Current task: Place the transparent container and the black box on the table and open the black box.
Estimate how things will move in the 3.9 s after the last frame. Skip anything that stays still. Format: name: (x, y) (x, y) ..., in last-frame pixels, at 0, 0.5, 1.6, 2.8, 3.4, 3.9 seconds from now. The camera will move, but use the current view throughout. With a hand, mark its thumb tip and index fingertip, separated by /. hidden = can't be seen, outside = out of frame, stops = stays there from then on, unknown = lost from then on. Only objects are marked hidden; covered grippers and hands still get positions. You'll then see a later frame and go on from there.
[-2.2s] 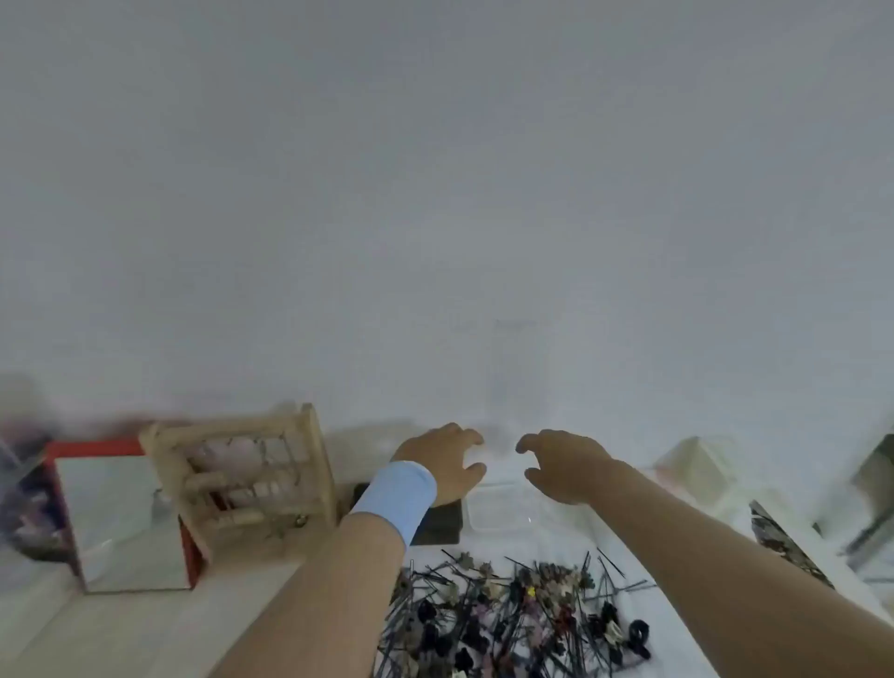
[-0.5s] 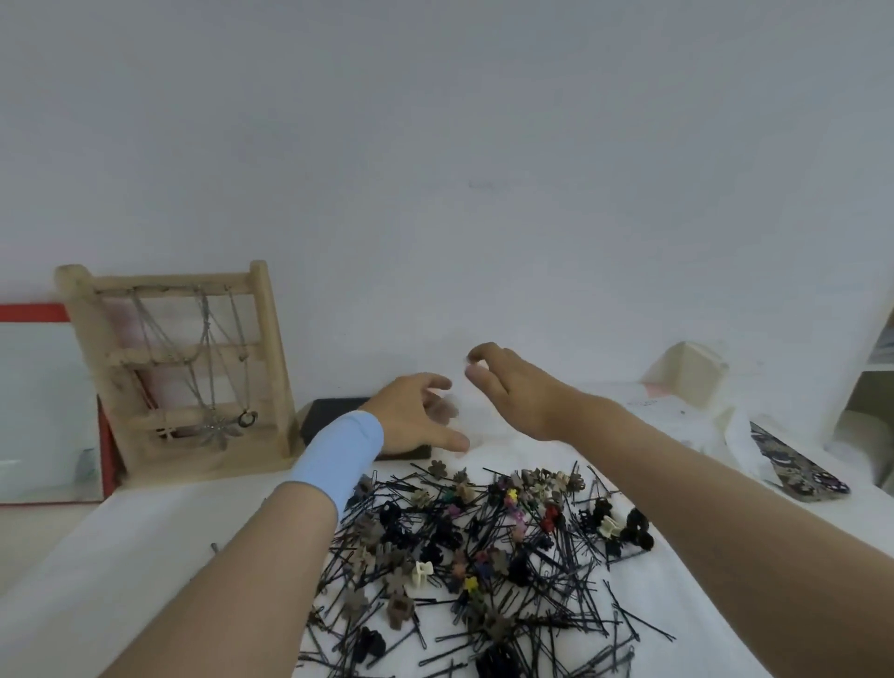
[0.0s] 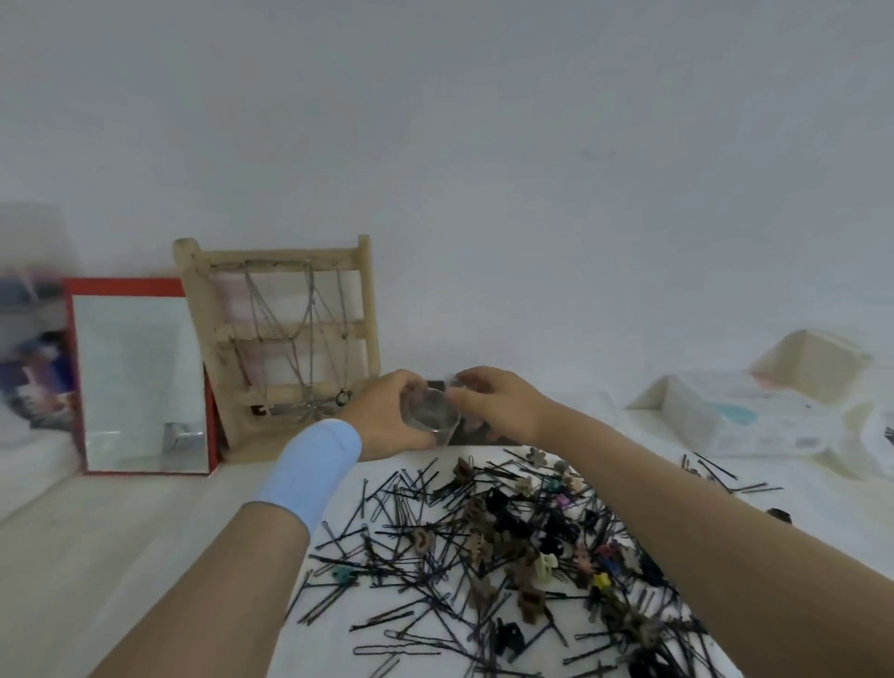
black translucent hinged box: (454, 424) (454, 424) (469, 412) (458, 411) (457, 405) (469, 413)
small transparent lid: (453, 396) (427, 412) hidden hidden hidden hidden
left hand: (442, 440)/(427, 387) (341, 478)/(314, 429) (423, 423)/(438, 394) (451, 399)/(455, 403) (456, 424)/(460, 377) (447, 419)/(456, 394)
right hand: (444, 390)/(456, 374) (409, 432)/(427, 393) (503, 426)/(500, 402) (515, 376)/(509, 374) (506, 420)/(484, 384) (504, 448)/(512, 446)

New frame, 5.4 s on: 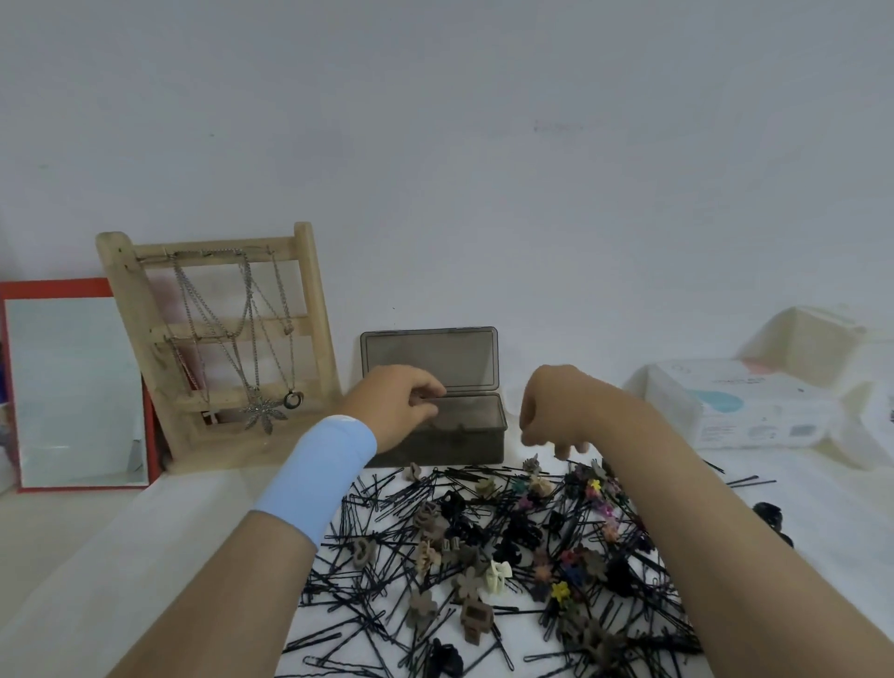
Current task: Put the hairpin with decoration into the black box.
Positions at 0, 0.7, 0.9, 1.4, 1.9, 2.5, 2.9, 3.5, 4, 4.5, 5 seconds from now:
small black flower clip: hidden hidden (449, 504) (449, 504) (449, 504) (447, 492) (447, 414) (450, 407) (462, 397) hidden hidden
left hand: (436, 405)/(447, 396) (442, 517)/(444, 501) (429, 487)/(439, 491) (424, 404)/(430, 394) (438, 504)/(438, 486) (408, 403)/(413, 399) (404, 406)/(420, 389) (457, 432)/(452, 405) (461, 423)/(458, 375) (431, 420)/(436, 397) (463, 515)/(479, 505)
right hand: (529, 435)/(533, 432) (486, 470)/(473, 468) (470, 491)/(479, 485) (450, 411)/(457, 410) (465, 516)/(459, 500) (448, 499)/(418, 498) (445, 419)/(438, 407) (460, 420)/(450, 404) (465, 402)/(461, 387) (469, 406)/(458, 377) (526, 496)/(513, 474)

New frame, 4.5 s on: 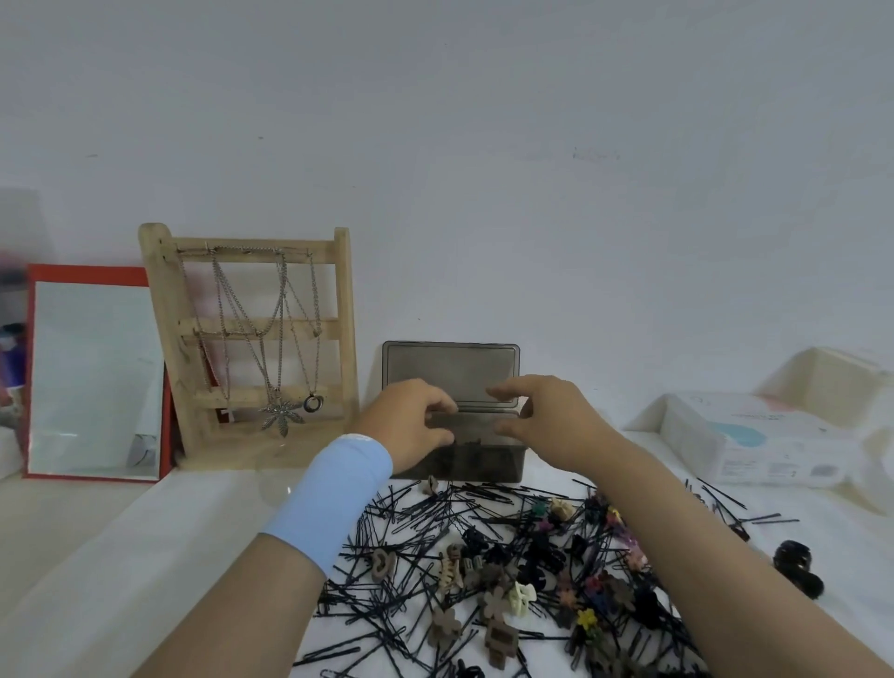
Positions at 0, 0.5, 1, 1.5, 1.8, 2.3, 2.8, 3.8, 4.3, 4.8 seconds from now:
beige openwork claw clip: (450, 569) (450, 569) (450, 569) (450, 569) (450, 569) (450, 569) (450, 569) (451, 578) (430, 427) hidden
left hand: (454, 433)/(460, 411) (485, 532)/(501, 523) (498, 528)/(503, 527) (473, 474)/(482, 479) (474, 478)/(479, 478) (470, 419)/(475, 417) (424, 520)/(424, 521) (458, 581)/(454, 560) (434, 438)/(448, 419) (455, 493)/(454, 495)
right hand: (494, 422)/(483, 392) (549, 518)/(533, 495) (544, 533)/(534, 524) (529, 498)/(520, 510) (520, 460)/(500, 480) (490, 413)/(482, 398) (468, 513)/(445, 514) (460, 555)/(465, 548) (486, 411)/(482, 409) (488, 514)/(468, 506)

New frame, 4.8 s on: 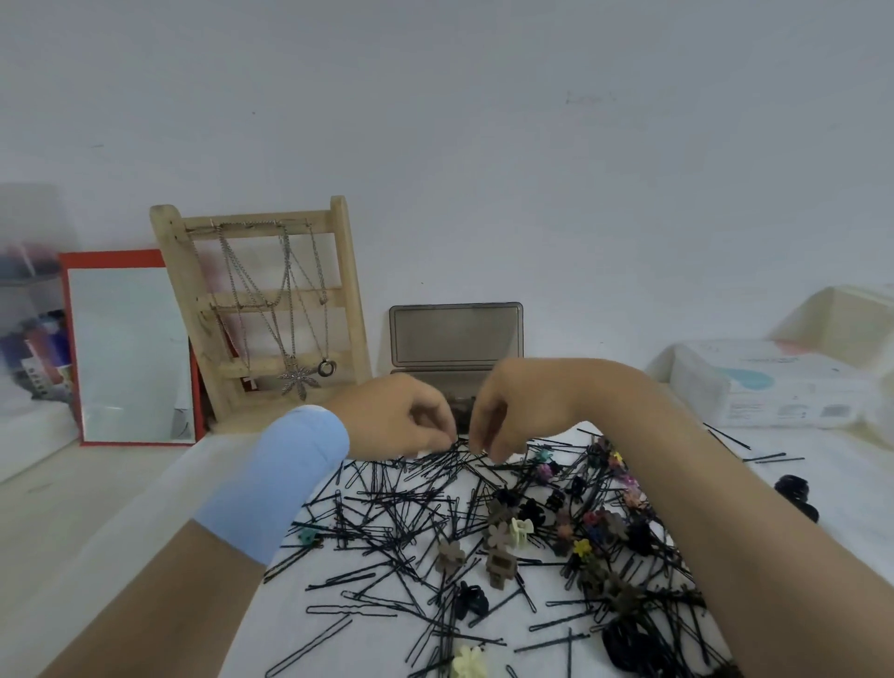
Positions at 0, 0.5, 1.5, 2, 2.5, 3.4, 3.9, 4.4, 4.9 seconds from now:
brown square claw clip: (500, 568) (500, 568) (500, 568) (500, 568) (500, 568) (498, 568) (495, 524) (466, 372) hidden
black claw clip: (469, 600) (469, 600) (469, 600) (469, 600) (469, 600) (469, 600) (456, 554) (433, 370) hidden
left hand: (457, 441)/(456, 443) (457, 541)/(459, 524) (485, 534)/(496, 527) (455, 372)/(463, 375) (508, 440)/(510, 437) (446, 537)/(473, 540) (462, 558)/(475, 548) (438, 375)/(448, 362) (408, 435)/(421, 435)
right hand: (489, 458)/(470, 453) (502, 477)/(483, 462) (503, 536)/(513, 510) (487, 375)/(479, 350) (506, 473)/(516, 466) (509, 565)/(484, 555) (507, 529)/(500, 524) (469, 374)/(461, 371) (421, 513)/(420, 504)

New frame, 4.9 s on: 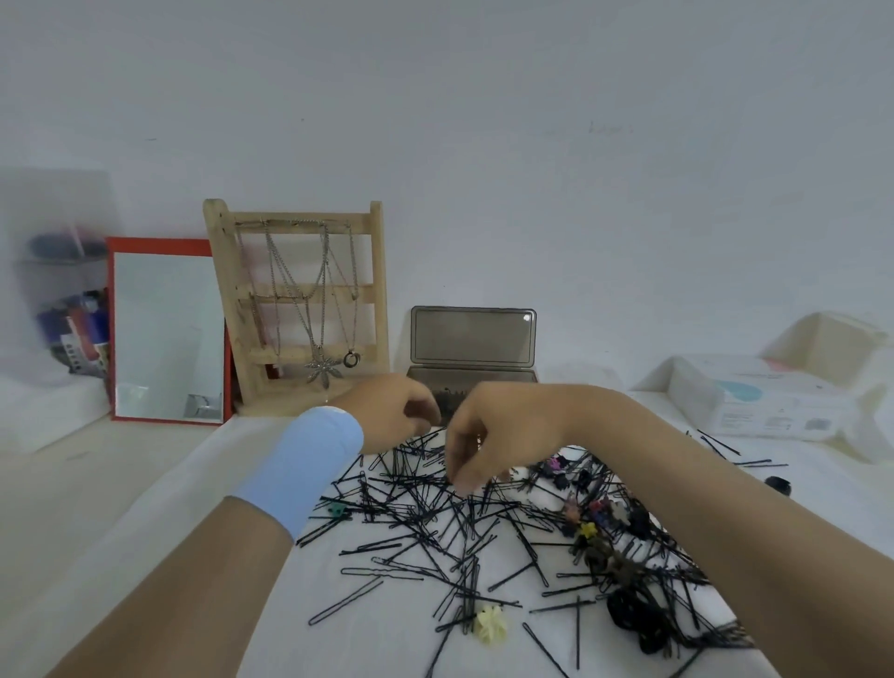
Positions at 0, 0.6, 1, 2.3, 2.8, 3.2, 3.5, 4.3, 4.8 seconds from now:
small transparent round container: (329, 417) (329, 417) (329, 417) (317, 459) (329, 414) (418, 404) (480, 435) (498, 441) (511, 445)
pale yellow flower clip: (490, 623) (476, 565) hidden hidden hidden hidden hidden hidden hidden
left hand: (430, 424)/(443, 424) (439, 475)/(450, 471) (442, 428)/(467, 421) (308, 465)/(324, 472) (338, 426)/(340, 395) (430, 431)/(414, 365) (485, 460)/(485, 396) (555, 471)/(563, 465) (538, 427)/(548, 412)
right hand: (450, 488)/(448, 481) (483, 567)/(464, 563) (510, 391)/(488, 390) (343, 512)/(325, 503) (400, 396)/(392, 397) (423, 385)/(425, 384) (506, 391)/(510, 397) (576, 431)/(557, 431) (563, 459)/(551, 454)

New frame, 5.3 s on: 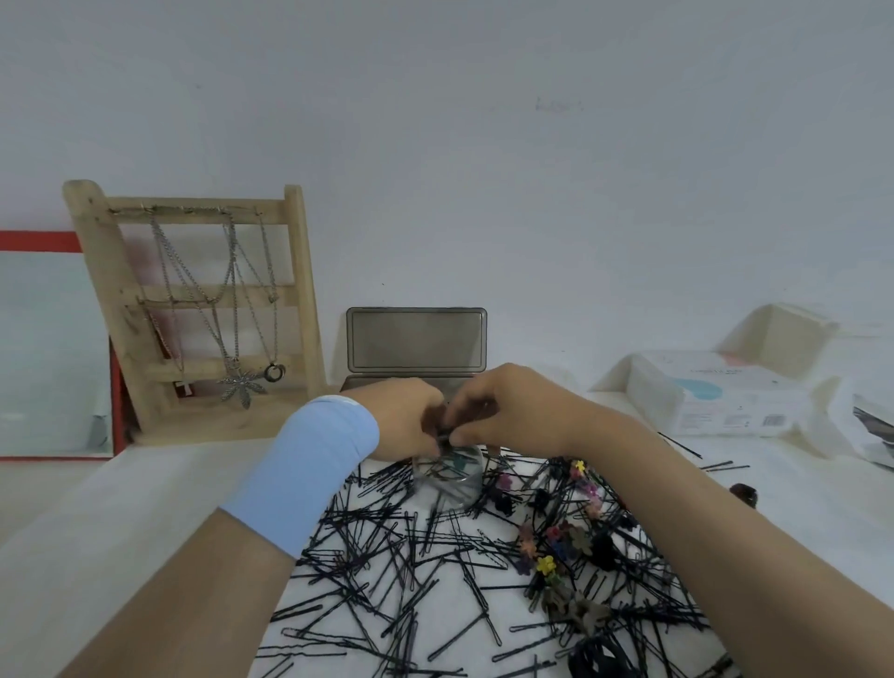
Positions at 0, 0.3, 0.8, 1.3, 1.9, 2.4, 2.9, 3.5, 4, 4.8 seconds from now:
small transparent round container: (450, 475) (450, 475) (450, 475) (450, 475) (469, 471) (469, 462) hidden hidden (469, 472) hidden
left hand: (439, 450)/(439, 436) (476, 431)/(493, 436) (524, 504)/(535, 501) (452, 464)/(456, 449) (474, 501)/(469, 432) (470, 491)/(466, 422) (541, 548)/(552, 526) (532, 540)/(530, 527) (476, 444)/(483, 436) (532, 535)/(527, 525)
right hand: (452, 439)/(447, 427) (506, 478)/(497, 464) (528, 453)/(508, 454) (481, 435)/(476, 432) (508, 451)/(510, 450) (495, 440)/(491, 438) (535, 500)/(533, 492) (503, 384)/(484, 363) (534, 464)/(527, 465) (551, 502)/(548, 499)

